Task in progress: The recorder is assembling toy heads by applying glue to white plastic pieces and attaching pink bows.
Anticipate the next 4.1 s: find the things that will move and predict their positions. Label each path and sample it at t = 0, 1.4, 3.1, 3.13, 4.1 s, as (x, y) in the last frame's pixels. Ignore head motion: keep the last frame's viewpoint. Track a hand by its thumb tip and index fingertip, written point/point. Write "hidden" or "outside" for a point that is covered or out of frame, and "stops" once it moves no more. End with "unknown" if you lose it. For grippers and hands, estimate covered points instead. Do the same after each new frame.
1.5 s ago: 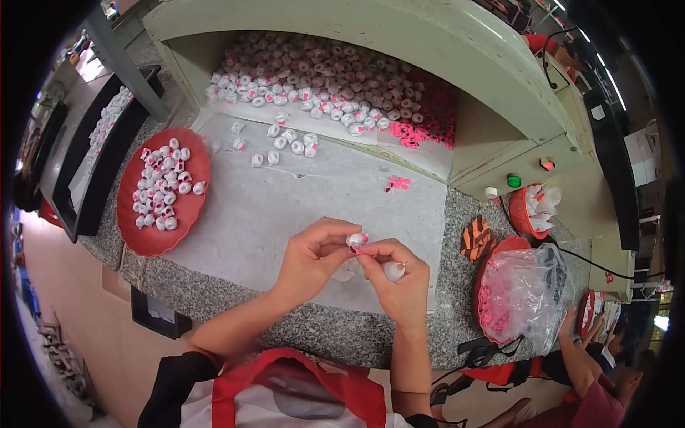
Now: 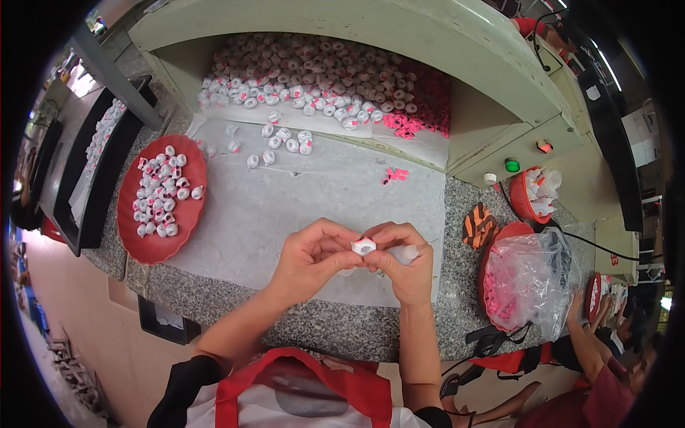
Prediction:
translucent glue bottle: (406, 254) (360, 213) (380, 213) (376, 210) (385, 212)
left hand: (353, 256)/(354, 238) (260, 147)/(254, 138) outside outside outside
right hand: (367, 255)/(374, 239) (351, 224)/(368, 207) (367, 217)/(379, 203) stops

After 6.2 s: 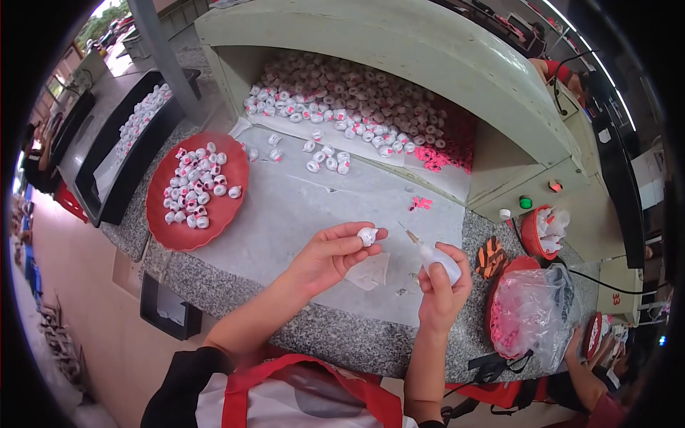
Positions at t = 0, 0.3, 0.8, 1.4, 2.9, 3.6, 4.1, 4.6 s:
translucent glue bottle: (439, 262) (428, 255) (433, 249) (431, 243) (425, 303) stops
white plastic toy head: (367, 236) (364, 234) (361, 245) (372, 257) (383, 249) stops
left hand: (357, 240)/(370, 222) (352, 231)/(372, 213) (359, 245)/(367, 229) (371, 259)/(376, 244) (380, 262)/(382, 238) stops
right hand: (434, 262)/(440, 245) (421, 255)/(429, 239) (424, 249)/(431, 233) (426, 243)/(431, 230) (411, 294)/(422, 283) (406, 292)/(417, 281) (409, 287)/(422, 279) (409, 288)/(423, 279)

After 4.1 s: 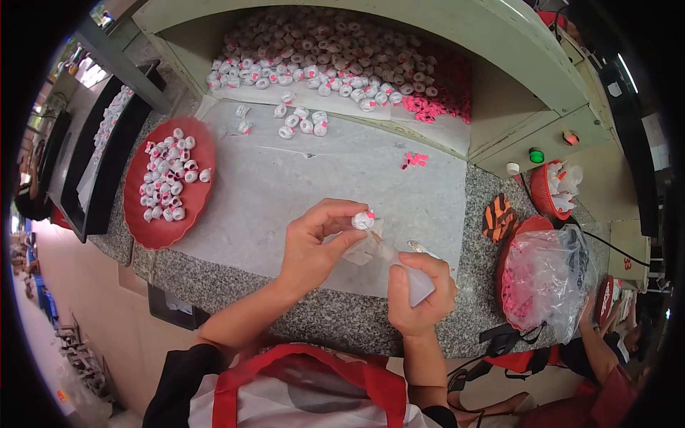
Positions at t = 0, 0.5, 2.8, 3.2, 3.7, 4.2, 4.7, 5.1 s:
translucent glue bottle: (413, 280) (415, 283) (411, 252) (415, 242) (407, 243) (421, 246) (414, 241) (396, 232)
white plastic toy head: (363, 220) (362, 220) (369, 222) (374, 231) (369, 228) (376, 238) (371, 234) (353, 223)
small pink bow: (405, 166) (405, 166) (367, 235) (379, 235) (374, 230) hidden hidden hidden
left hand: (359, 233)/(361, 208) (357, 232)/(358, 205) (360, 233)/(367, 210) (363, 246)/(373, 222) (362, 234)/(369, 216) (370, 250)/(373, 225) (368, 244)/(367, 223) (345, 226)/(346, 213)
right hand: (395, 265)/(409, 255) (396, 267)/(412, 256) (374, 244)/(380, 235) (377, 241)/(391, 232) (375, 242)/(379, 223) (382, 241)/(388, 226) (378, 239)/(383, 228) (371, 229)/(372, 223)

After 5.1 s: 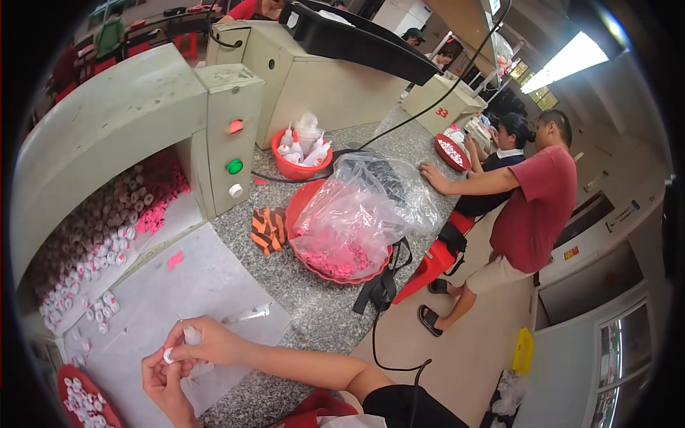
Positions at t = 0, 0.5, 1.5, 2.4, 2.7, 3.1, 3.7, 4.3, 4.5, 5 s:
translucent glue bottle: (192, 335) (195, 328) (204, 317) (220, 338) (218, 368) stops
white plastic toy head: (88, 343) (88, 343) hidden (168, 349) stops
left hand: (172, 359)/(165, 351) (173, 350)/(166, 340) (67, 344)/(62, 344) (172, 364)/(149, 350) stops
right hand: (175, 352)/(175, 345) (175, 341)/(173, 337) (190, 329)/(184, 311) (209, 350)/(203, 318) (206, 372)/(200, 353) (207, 367)/(200, 353) (199, 367)/(192, 356) unknown

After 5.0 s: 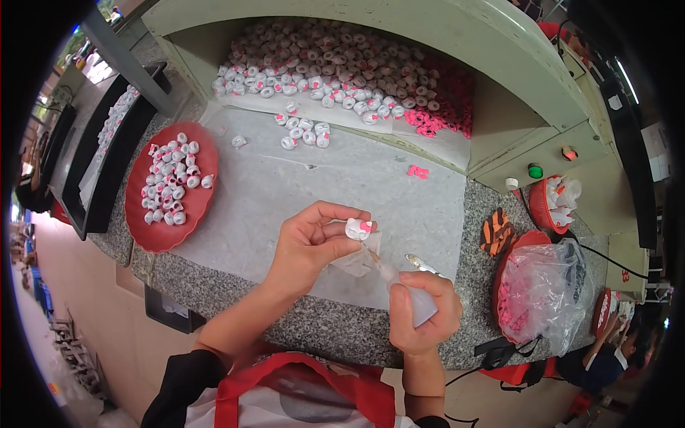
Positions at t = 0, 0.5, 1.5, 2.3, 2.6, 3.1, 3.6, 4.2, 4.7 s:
translucent glue bottle: (415, 300) (431, 175) (416, 257) (406, 261) (419, 260) (419, 250) (415, 247) (425, 249) (417, 307)
white plastic toy head: (359, 229) (362, 227) (373, 237) (374, 236) (377, 249) (378, 239) (222, 175) (191, 210) (191, 210)
white plastic toy head: (239, 141) (239, 141) (239, 141) (239, 141) (239, 141) (239, 141) (239, 141) (333, 198) (353, 234)
left hand: (358, 245)/(357, 213) (361, 242)/(363, 214) (368, 248)/(374, 224) (361, 234)/(365, 212) (368, 258)/(373, 234) (371, 246)/(375, 229) (230, 183)/(229, 168) (324, 196)/(337, 180) (348, 250)/(353, 214)
right hand: (397, 282)/(409, 273) (420, 177)/(430, 174) (384, 245)/(390, 240) (377, 246)/(388, 228) (384, 255)/(391, 243) (387, 244)/(389, 235) (389, 236)/(391, 235) (406, 242)/(422, 223) (401, 297)/(417, 278)

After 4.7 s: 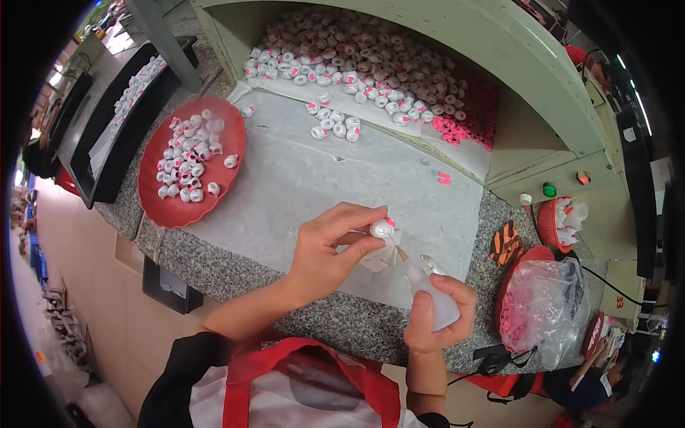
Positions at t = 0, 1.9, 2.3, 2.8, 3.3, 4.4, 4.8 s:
translucent glue bottle: (437, 304) (431, 297) (433, 301) (432, 300) (474, 226) (453, 257) (431, 263)
small pink bow: hidden (455, 177) (455, 177) (455, 177) (455, 177) (421, 241) (389, 244)
right hand: (422, 293)/(438, 276) (415, 282)/(432, 272) (415, 285)/(433, 273) (416, 283)/(429, 273) (453, 219)/(462, 211) (423, 245)/(427, 237) (394, 253)/(402, 247)

